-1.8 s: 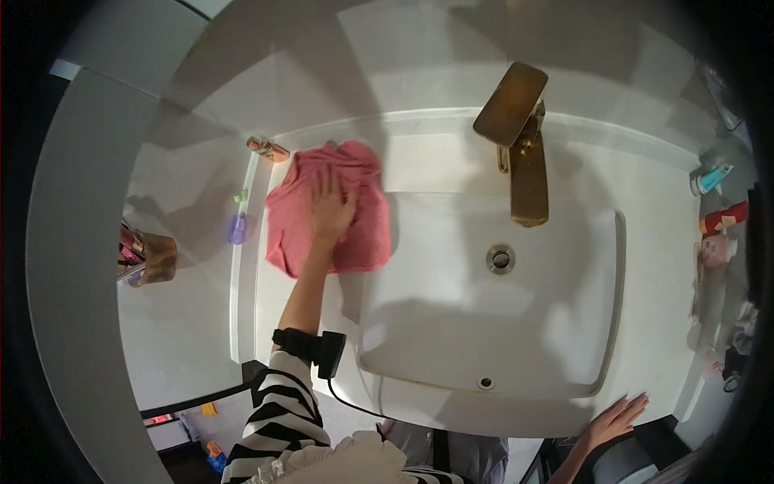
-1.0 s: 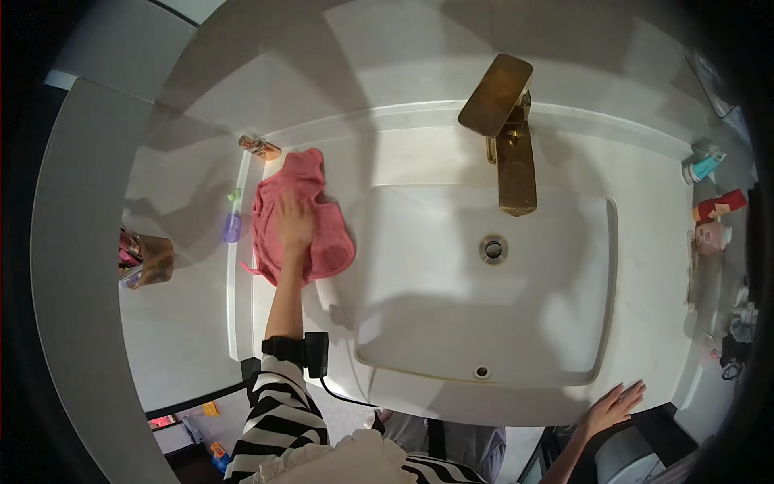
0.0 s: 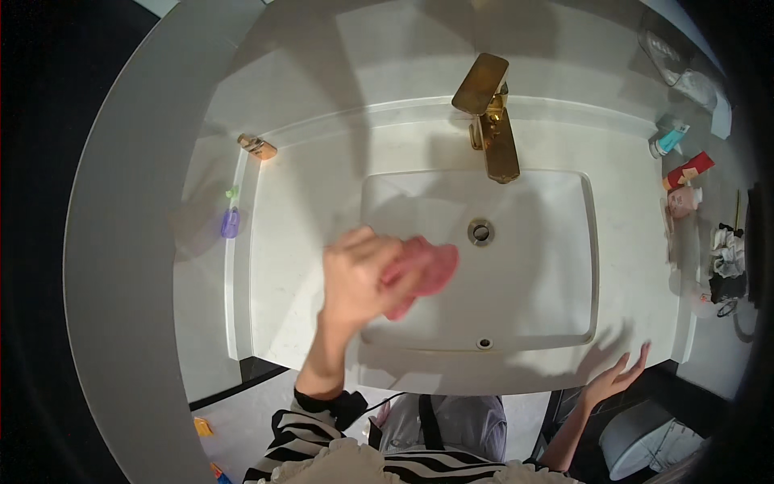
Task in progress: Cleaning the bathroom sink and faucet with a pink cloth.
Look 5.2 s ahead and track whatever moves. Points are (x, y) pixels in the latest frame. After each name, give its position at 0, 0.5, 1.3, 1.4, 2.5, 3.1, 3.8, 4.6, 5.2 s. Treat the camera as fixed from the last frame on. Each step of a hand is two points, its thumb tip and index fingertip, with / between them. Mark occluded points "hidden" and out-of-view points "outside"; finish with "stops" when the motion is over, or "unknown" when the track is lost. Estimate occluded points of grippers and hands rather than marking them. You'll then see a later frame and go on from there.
pink cloth: (418, 272) (484, 330) (442, 297) (439, 296) (527, 298) (577, 393) outside (622, 473) (620, 344)
left hand: (416, 261)/(400, 258) (481, 332)/(460, 319) (436, 298)/(421, 288) (430, 298)/(416, 289) (484, 350)/(487, 316) (441, 425)/(461, 405) (492, 458)/(498, 437) outside (598, 261)/(588, 256)
right hand: (624, 350)/(640, 340) (532, 314)/(519, 308) (466, 298)/(458, 280) (467, 295)/(461, 275) (559, 328)/(542, 264) (664, 390)/(652, 352) outside (685, 443)/(698, 427) (676, 311)/(685, 292)

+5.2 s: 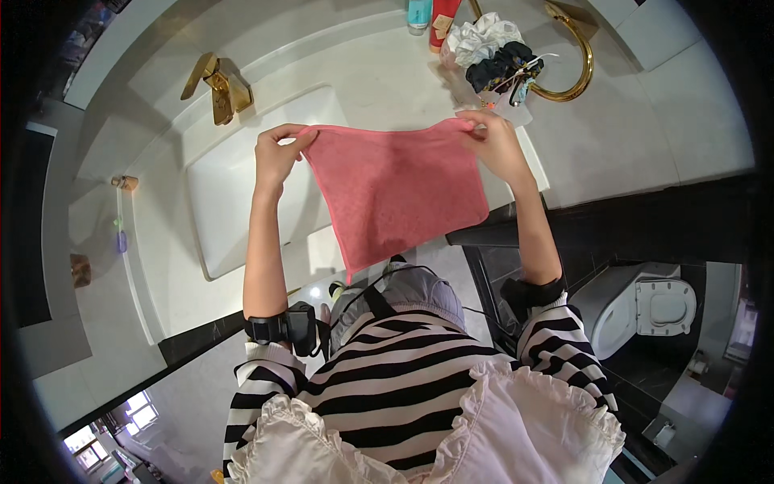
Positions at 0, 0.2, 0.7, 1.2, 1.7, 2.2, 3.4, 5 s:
pink cloth: (397, 190) (396, 186) (411, 211) (412, 209) (411, 211) (411, 209) (402, 198) (456, 186)
left hand: (313, 133)/(310, 135) (307, 134)/(307, 135) (331, 232)/(335, 228) (344, 260)/(350, 254) (350, 265)/(354, 261) (320, 211)/(320, 205) (334, 202)/(328, 198) (243, 308)/(247, 313)
right hand: (460, 134)/(461, 113) (457, 136)/(456, 124) (498, 194)/(496, 189) (497, 213)/(496, 206) (490, 227)/(487, 219) (484, 175)/(483, 168) (463, 162)/(466, 149) (523, 242)/(515, 234)

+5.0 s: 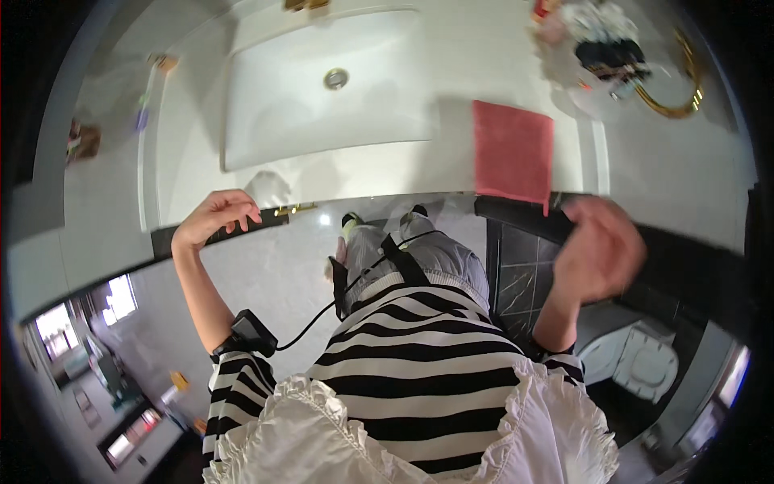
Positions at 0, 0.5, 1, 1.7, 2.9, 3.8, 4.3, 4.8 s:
smartphone: hidden hidden (332, 297) (315, 309) (441, 91) (456, 106) (455, 110) (454, 114)
left hand: (252, 207)/(254, 214) (326, 277)/(318, 265) (336, 286)/(340, 294) (326, 312)/(325, 310) (397, 191)/(394, 180) (380, 148)/(378, 157) (378, 152)/(380, 158) (380, 156)/(381, 163)

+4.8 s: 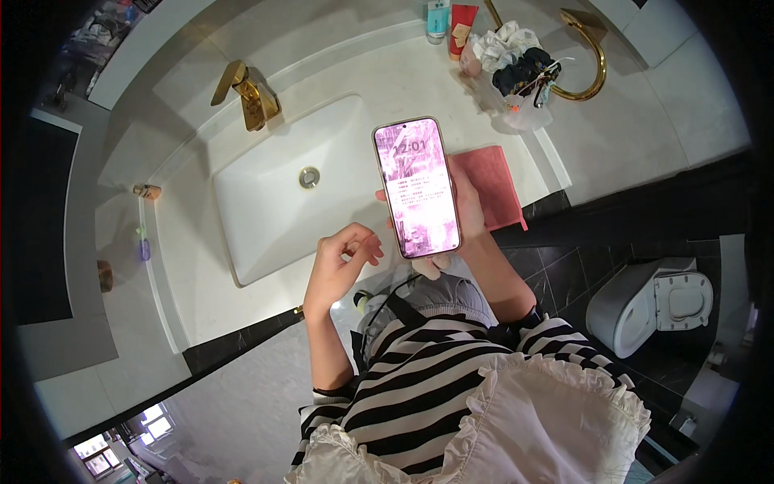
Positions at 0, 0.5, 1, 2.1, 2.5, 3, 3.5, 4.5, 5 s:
smartphone: (417, 188) (427, 203) (417, 213) (404, 226) (412, 223) (420, 216) (427, 199) (420, 202) (420, 202)
white earbud case: hidden hidden hidden hidden hidden hidden hidden (489, 305) (478, 203)
left hand: (373, 241)/(376, 245) (399, 266)/(408, 242) (366, 212)/(410, 214) (374, 214)/(394, 206) (379, 218)/(397, 212) (393, 212)/(408, 217) (416, 212)/(411, 206) (423, 193)/(407, 218) (413, 186)/(399, 213)
right hand: (450, 156)/(400, 156) (458, 159)/(405, 157) (444, 168)/(403, 174) (421, 259)/(418, 184) (441, 229)/(436, 188) (487, 300)/(477, 293) (464, 293)/(469, 289) (484, 311)/(477, 304) (489, 200)/(474, 192)

